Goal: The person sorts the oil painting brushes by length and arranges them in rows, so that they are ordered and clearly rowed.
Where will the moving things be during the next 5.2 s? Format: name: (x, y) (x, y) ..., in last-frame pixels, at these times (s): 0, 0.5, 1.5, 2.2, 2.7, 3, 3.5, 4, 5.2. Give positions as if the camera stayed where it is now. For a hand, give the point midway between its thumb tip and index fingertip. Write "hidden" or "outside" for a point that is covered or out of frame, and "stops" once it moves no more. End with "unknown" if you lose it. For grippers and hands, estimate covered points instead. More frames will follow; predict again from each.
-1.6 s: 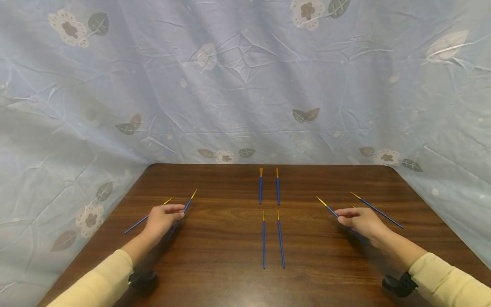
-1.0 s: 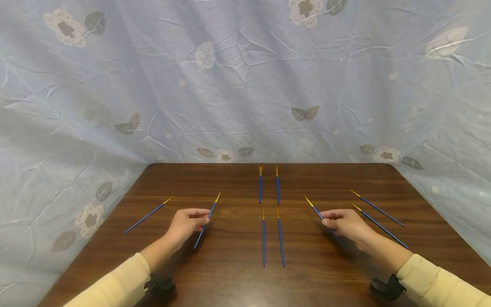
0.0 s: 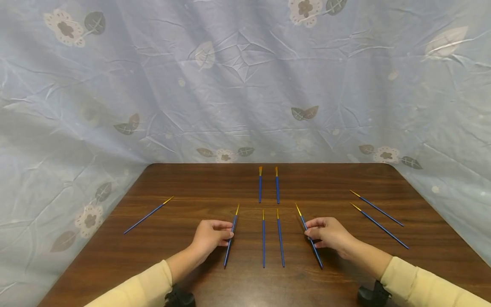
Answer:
thin blue paintbrush: (232, 235) (239, 239) (242, 239) stops
thin blue paintbrush: (309, 235) (304, 239) (302, 240) stops
left hand: (233, 230) (239, 233) (242, 234) (243, 234) (243, 234) (243, 234) (243, 233) (243, 234) (218, 220)
right hand: (304, 229) (300, 234) (298, 235) (297, 234) (297, 233) (297, 233) (298, 233) (298, 232) (310, 220)

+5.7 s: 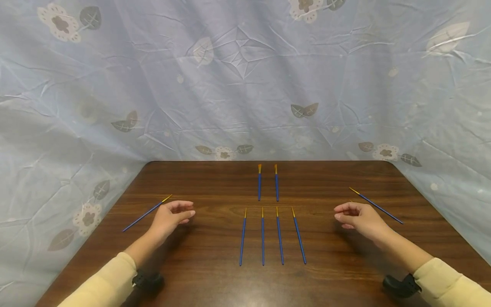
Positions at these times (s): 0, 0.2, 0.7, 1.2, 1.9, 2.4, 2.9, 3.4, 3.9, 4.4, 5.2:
left hand: (193, 207) (183, 204) (161, 196) (152, 201) (152, 205) (153, 207) (154, 207) (153, 208) (153, 208) (153, 208) (154, 204)
right hand: (333, 213) (343, 213) (367, 213) (380, 214) (377, 217) stops

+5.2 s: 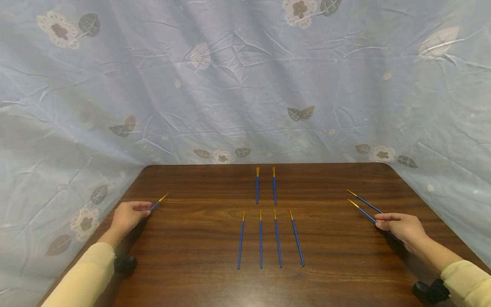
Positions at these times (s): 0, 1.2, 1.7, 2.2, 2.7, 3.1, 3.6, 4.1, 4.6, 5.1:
thin blue paintbrush: (147, 213) (175, 212) (189, 218) (199, 224) (210, 230) (216, 235) (218, 238) stops
thin blue paintbrush: (377, 223) (355, 222) (342, 223) (332, 230) (325, 232) (321, 234) (319, 237) (317, 238) stops
left hand: (152, 208) (180, 207) (192, 210) (202, 217) (211, 223) (216, 227) (220, 231) stops
right hand: (372, 220) (351, 219) (337, 223) (328, 227) (322, 229) (318, 232) (316, 234) (314, 236) stops

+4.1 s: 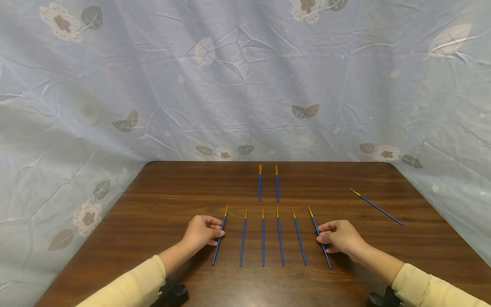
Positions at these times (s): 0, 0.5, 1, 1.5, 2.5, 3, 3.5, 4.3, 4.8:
right hand: (316, 234) (315, 235) (315, 236) (315, 236) (315, 235) (315, 235) (316, 234) (331, 212) (347, 202)

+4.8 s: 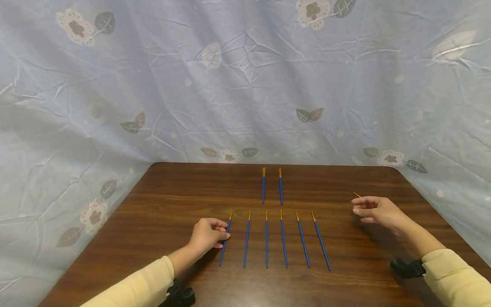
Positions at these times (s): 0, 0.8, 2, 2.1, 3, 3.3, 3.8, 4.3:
thin blue paintbrush: (380, 211) (380, 211) (380, 211) (380, 211) (381, 210) (376, 208) (365, 215) (355, 227)
right hand: (351, 205) (374, 200) (376, 209) (376, 209) (377, 208) (373, 208) (360, 212) (350, 223)

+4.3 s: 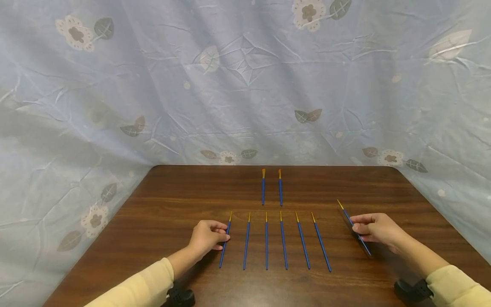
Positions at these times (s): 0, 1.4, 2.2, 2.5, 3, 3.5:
thin blue paintbrush: (354, 228) (343, 241) stops
right hand: (350, 223) (339, 238) stops

